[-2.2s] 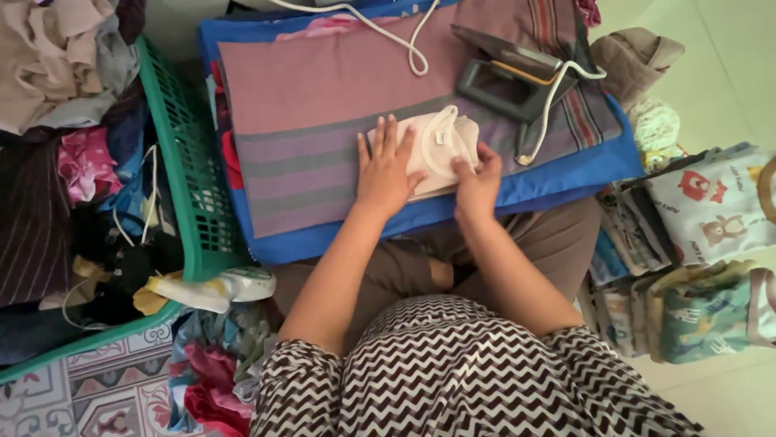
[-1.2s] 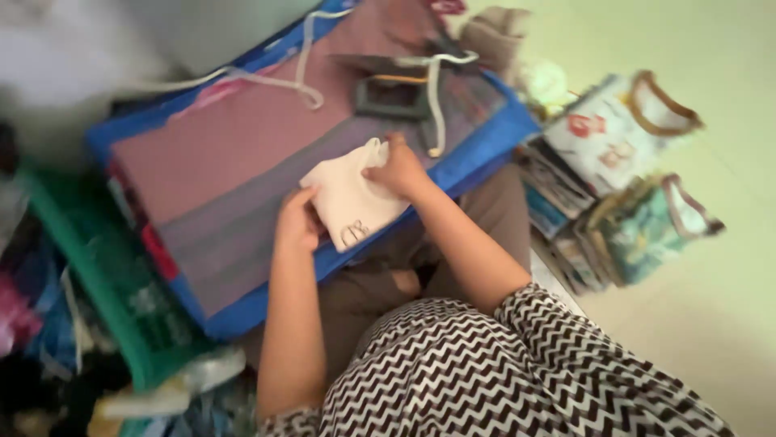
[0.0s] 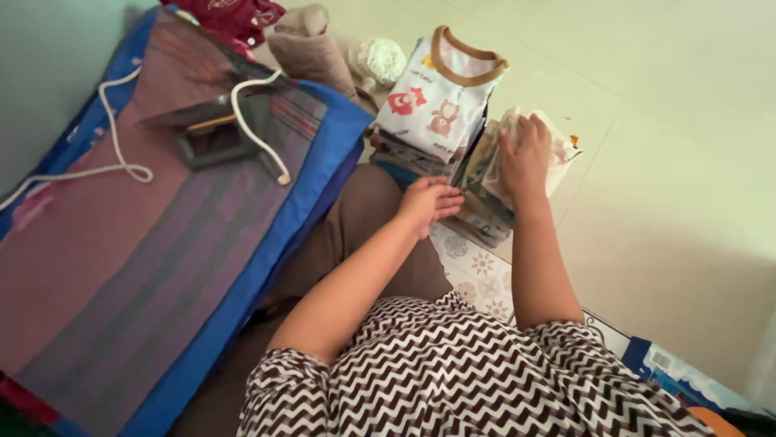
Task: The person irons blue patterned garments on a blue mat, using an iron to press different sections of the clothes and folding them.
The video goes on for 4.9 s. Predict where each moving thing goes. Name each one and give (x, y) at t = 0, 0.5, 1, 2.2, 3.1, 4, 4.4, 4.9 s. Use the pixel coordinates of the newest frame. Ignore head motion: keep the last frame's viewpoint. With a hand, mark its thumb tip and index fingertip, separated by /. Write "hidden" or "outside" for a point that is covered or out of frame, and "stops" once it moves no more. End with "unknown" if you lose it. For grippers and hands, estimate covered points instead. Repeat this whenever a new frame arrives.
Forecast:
cream baby shirt: (536, 155) (457, 222) stops
blue animal-print shirt: outside outside outside outside (180, 293) outside (142, 276) (173, 253)
left hand: (444, 186)/(446, 180) (345, 227)/(343, 213) outside outside (166, 339)/(163, 358) outside (6, 375)/outside (207, 352)/(164, 367)
right hand: (502, 132)/(521, 116) (349, 204)/(347, 192) (209, 429)/(205, 423) (134, 355)/(148, 362) (249, 216)/(249, 202) (299, 145)/(302, 129) (178, 231)/(158, 211) outside

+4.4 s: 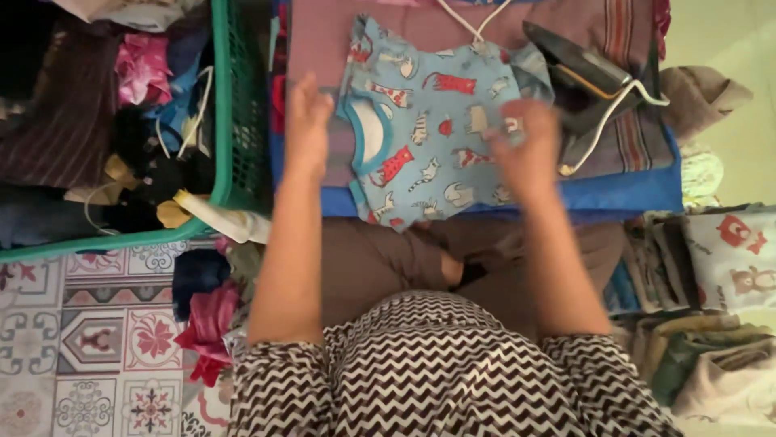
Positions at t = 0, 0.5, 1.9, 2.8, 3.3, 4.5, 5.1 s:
blue animal-print shirt: (436, 134) (458, 144) (444, 145) (409, 156) (409, 153) (443, 158) (377, 176)
white and yellow spray bottle: (230, 220) (246, 226) (505, 204) (541, 159) (448, 189) (238, 229) (238, 229)
left hand: (327, 100)/(312, 75) (395, 215)/(373, 194) (404, 210)/(403, 212) (369, 87)/(369, 87) (345, 148)/(316, 133) (371, 181)/(365, 159) (325, 205)/(300, 181)
right hand: (492, 137)/(508, 114) (252, 265)/(258, 214) (485, 165)/(499, 147) (518, 143)/(552, 102) (427, 181)/(443, 164) (308, 231)/(300, 194) (443, 206)/(443, 208)

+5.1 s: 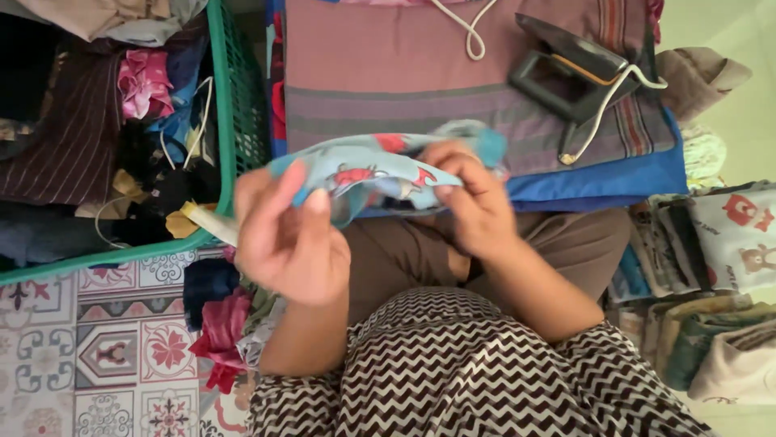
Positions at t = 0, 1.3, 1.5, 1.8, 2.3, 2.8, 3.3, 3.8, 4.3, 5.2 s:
blue animal-print shirt: (376, 170) (358, 157) (359, 157) (355, 156) (357, 153) (353, 151) (339, 157) (337, 155) (338, 156) (346, 156)
dark grey iron: (567, 70) (567, 70) (567, 70) (567, 70) (567, 70) (580, 50) (438, 126) (413, 119) (398, 125) (437, 124)
left hand: (324, 198)/(298, 174) (377, 156)/(368, 107) (366, 154)/(373, 115) (370, 144)/(384, 124) (422, 191)/(433, 145) (381, 164)/(369, 132) (362, 161)/(356, 152) stops
right hand: (443, 193)/(443, 196) (528, 132)/(535, 114) (529, 131)/(537, 111) (533, 136)/(537, 113) (459, 176)/(489, 135) (530, 79)/(538, 68) (400, 128)/(432, 110) (380, 105)/(405, 94) (374, 100)/(397, 94) (396, 112)/(421, 101)

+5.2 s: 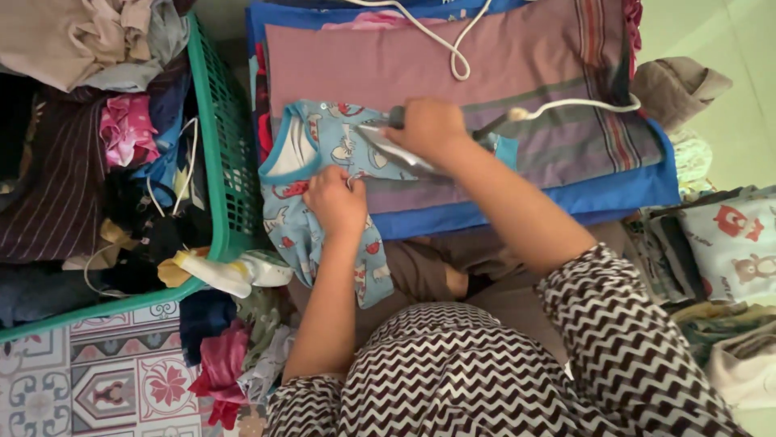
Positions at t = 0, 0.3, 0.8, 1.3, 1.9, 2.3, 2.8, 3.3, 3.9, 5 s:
blue animal-print shirt: (337, 177) (339, 177) (337, 178) (352, 201) (399, 203) (438, 243) (582, 247) (517, 192) (519, 186) (537, 188)
dark grey iron: (424, 146) (455, 126) (468, 109) (501, 68) (501, 68) (501, 68) (501, 68) (501, 68) (469, 104) (423, 172)
left hand: (353, 180)/(345, 177) (354, 182)/(347, 177) (358, 183)/(348, 172) (434, 208)/(432, 206) (325, 187)/(318, 183) (452, 213)/(457, 206) (354, 189)/(357, 183) (333, 143)/(325, 149) (332, 143)/(326, 144) (327, 144)/(323, 142)
right hand: (384, 133)/(409, 120) (418, 114)/(446, 104) (430, 102)/(457, 84) (394, 134)/(392, 95) (478, 136)/(484, 125) (461, 223)/(458, 188) (676, 208)/(684, 209) (540, 115)/(564, 105) (428, 102)/(456, 86) (385, 175)/(418, 162)

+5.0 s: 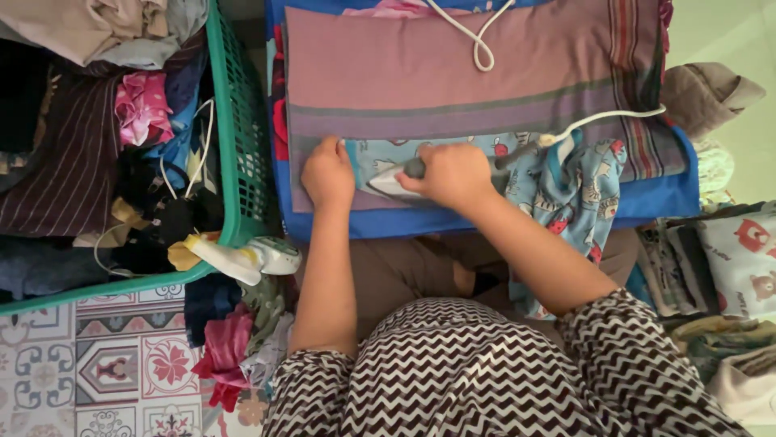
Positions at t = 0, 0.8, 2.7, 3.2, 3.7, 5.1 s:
blue animal-print shirt: (552, 200) (538, 203) (530, 212) (594, 208) (453, 155) (456, 181)
dark grey iron: (439, 180) (504, 100) (546, 68) stops
left hand: (340, 143)/(337, 141) (337, 146)/(334, 144) (448, 168)/(439, 141) (484, 175)/(471, 176) (352, 212)/(344, 204) (361, 151)/(342, 135)
right hand: (398, 179)/(433, 168) (459, 102)/(489, 84) (567, 166)/(583, 153) (754, 158)/(772, 145) unknown

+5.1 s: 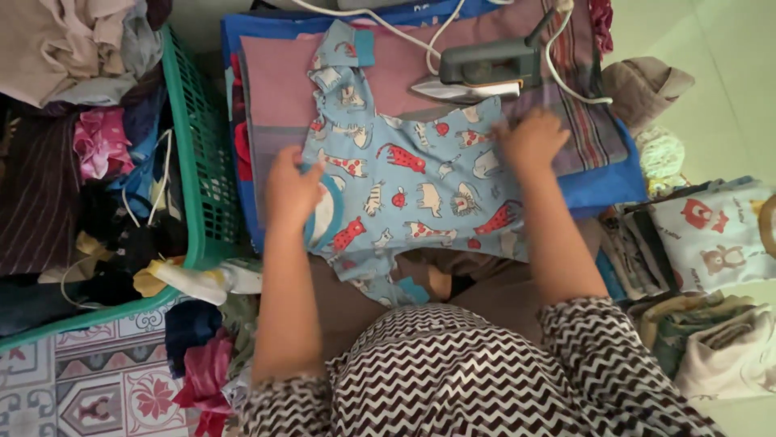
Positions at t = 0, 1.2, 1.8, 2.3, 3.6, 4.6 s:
dark grey iron: (483, 70) (479, 122) (435, 119) (433, 134) (515, 108) (467, 121)
left hand: (321, 168)/(301, 154) (315, 127)/(303, 127) (311, 125)/(300, 130) stops
right hand: (499, 128)/(525, 120) (437, 127)/(470, 109) (400, 119)/(433, 113) (399, 129)/(431, 119) (484, 87)/(517, 89) (436, 123)/(463, 104)

